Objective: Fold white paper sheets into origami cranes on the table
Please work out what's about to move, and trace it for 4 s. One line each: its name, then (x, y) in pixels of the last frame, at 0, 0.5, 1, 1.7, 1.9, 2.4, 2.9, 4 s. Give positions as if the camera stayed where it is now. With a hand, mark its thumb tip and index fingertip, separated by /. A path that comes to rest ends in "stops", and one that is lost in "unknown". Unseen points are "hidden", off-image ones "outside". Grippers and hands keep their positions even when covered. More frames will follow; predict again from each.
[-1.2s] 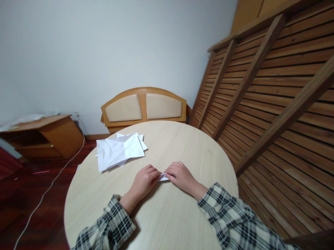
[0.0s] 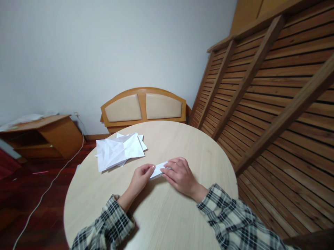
folded white origami paper: (160, 170) (160, 174) (160, 176) stops
left hand: (155, 167)/(156, 171) (155, 171)/(157, 175) (154, 174)/(159, 173) (160, 180)/(160, 179) (159, 180)/(160, 179) (159, 180)/(161, 179) (161, 185)/(162, 180) (154, 180)/(156, 180)
right hand: (164, 175)/(160, 171) (162, 180)/(162, 179) (163, 177)/(162, 178) (164, 177)/(162, 177) (165, 177)/(163, 178) (166, 177)/(164, 180) (165, 182)/(165, 184) (165, 179)/(166, 180)

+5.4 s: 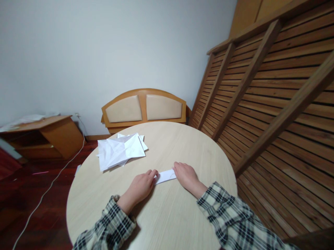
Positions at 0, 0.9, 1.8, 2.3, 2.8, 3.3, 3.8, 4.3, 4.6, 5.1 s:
folded white origami paper: (164, 176) (164, 177) (164, 181) (163, 173) (161, 178) (161, 178) (160, 181) (164, 184) stops
left hand: (153, 179)/(156, 177) (155, 176)/(155, 175) (154, 174)/(155, 172) (159, 176)/(156, 182) (155, 176)/(163, 175) (155, 178)/(161, 177) (156, 178)/(160, 178) (158, 180)/(160, 181) (160, 181)/(158, 182) (161, 177)/(159, 180)
right hand: (174, 167)/(175, 169) (170, 172)/(170, 174) (165, 180)/(164, 181) (166, 178)/(165, 170) (167, 180)/(160, 177) (166, 177)/(161, 178) (167, 177)/(163, 178) (167, 179)/(163, 181) (166, 176)/(164, 178) (165, 174)/(166, 178)

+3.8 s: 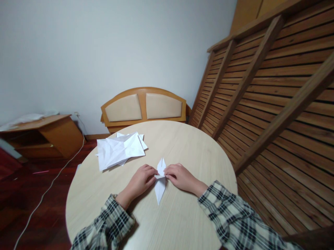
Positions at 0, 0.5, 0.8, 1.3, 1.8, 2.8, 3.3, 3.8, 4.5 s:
left hand: (156, 178)/(160, 177) (158, 179)/(159, 180) (159, 180)/(158, 181) (160, 176)/(158, 179) (160, 175)/(157, 181) (159, 177)/(161, 171) (160, 176)/(162, 172) (160, 177)/(164, 169) (160, 177)/(164, 169)
right hand: (166, 176)/(162, 177) (166, 178)/(163, 180) (166, 175)/(164, 177) (164, 173)/(166, 177) (166, 174)/(162, 164) (166, 174)/(166, 176) (166, 173)/(165, 175) (166, 174)/(165, 172) (165, 174)/(161, 166)

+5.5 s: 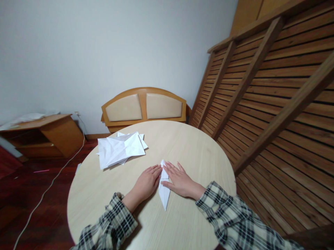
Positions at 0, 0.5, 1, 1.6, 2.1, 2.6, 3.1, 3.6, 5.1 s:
folded white origami paper: (164, 183) (165, 183) (165, 182) (163, 175) (158, 168) (162, 170) (159, 172) (161, 170) (158, 174)
left hand: (160, 177)/(164, 169) (161, 177)/(163, 169) (161, 176)/(162, 162) (159, 169)/(157, 173) (154, 164)/(154, 168) (158, 167)/(158, 170) (157, 168)/(157, 167) (153, 163)/(157, 168) (158, 167)/(157, 166)
right hand: (161, 183)/(162, 166) (164, 176)/(164, 166) (164, 172)/(168, 173) (165, 168)/(166, 171) (171, 169)/(168, 171) (165, 173)/(161, 166) (163, 176)/(156, 166) (164, 173)/(158, 163) (164, 176)/(160, 174)

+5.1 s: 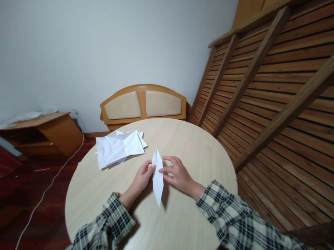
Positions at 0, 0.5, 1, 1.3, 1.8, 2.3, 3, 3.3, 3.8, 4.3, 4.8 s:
folded white origami paper: (158, 174) (159, 164) (161, 164) (161, 165) (161, 164) (161, 165) (162, 164) (163, 164) (163, 166) (164, 166) (165, 169)
left hand: (157, 166)/(157, 165) (159, 167)/(158, 166) (162, 169)/(161, 167) (161, 169)/(160, 167) (162, 169)/(161, 166) (161, 169)/(161, 166) (162, 170)/(161, 167) (161, 165)/(162, 167) (164, 170)/(162, 170) (163, 169)/(163, 172) (163, 167)/(160, 176)
right hand: (164, 175)/(159, 173) (165, 169)/(163, 170) (167, 171)/(166, 172) (167, 172)/(166, 173) (167, 171)/(167, 172) (168, 172)/(164, 173) (166, 168)/(169, 169) (166, 168)/(170, 170) (166, 171)/(171, 171) (164, 169)/(167, 170) (164, 169)/(171, 174)

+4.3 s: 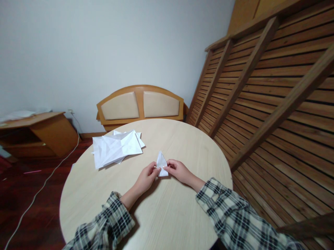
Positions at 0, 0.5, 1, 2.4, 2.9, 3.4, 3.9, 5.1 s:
folded white origami paper: (162, 165) (163, 168) (163, 169) (160, 163) (159, 168) (159, 167) (162, 159) (160, 156)
left hand: (161, 168)/(161, 171) (161, 166)/(158, 175) (161, 166)/(158, 176) (158, 158)/(154, 169) (159, 159)/(157, 169) (157, 158)/(155, 167) (162, 162)/(157, 172) (156, 158)/(158, 160)
right hand: (162, 168)/(165, 169) (162, 168)/(169, 173) (161, 169)/(169, 174) (160, 159)/(162, 164) (158, 163)/(165, 169) (159, 162)/(166, 169) (164, 155)/(168, 163) (162, 162)/(163, 164)

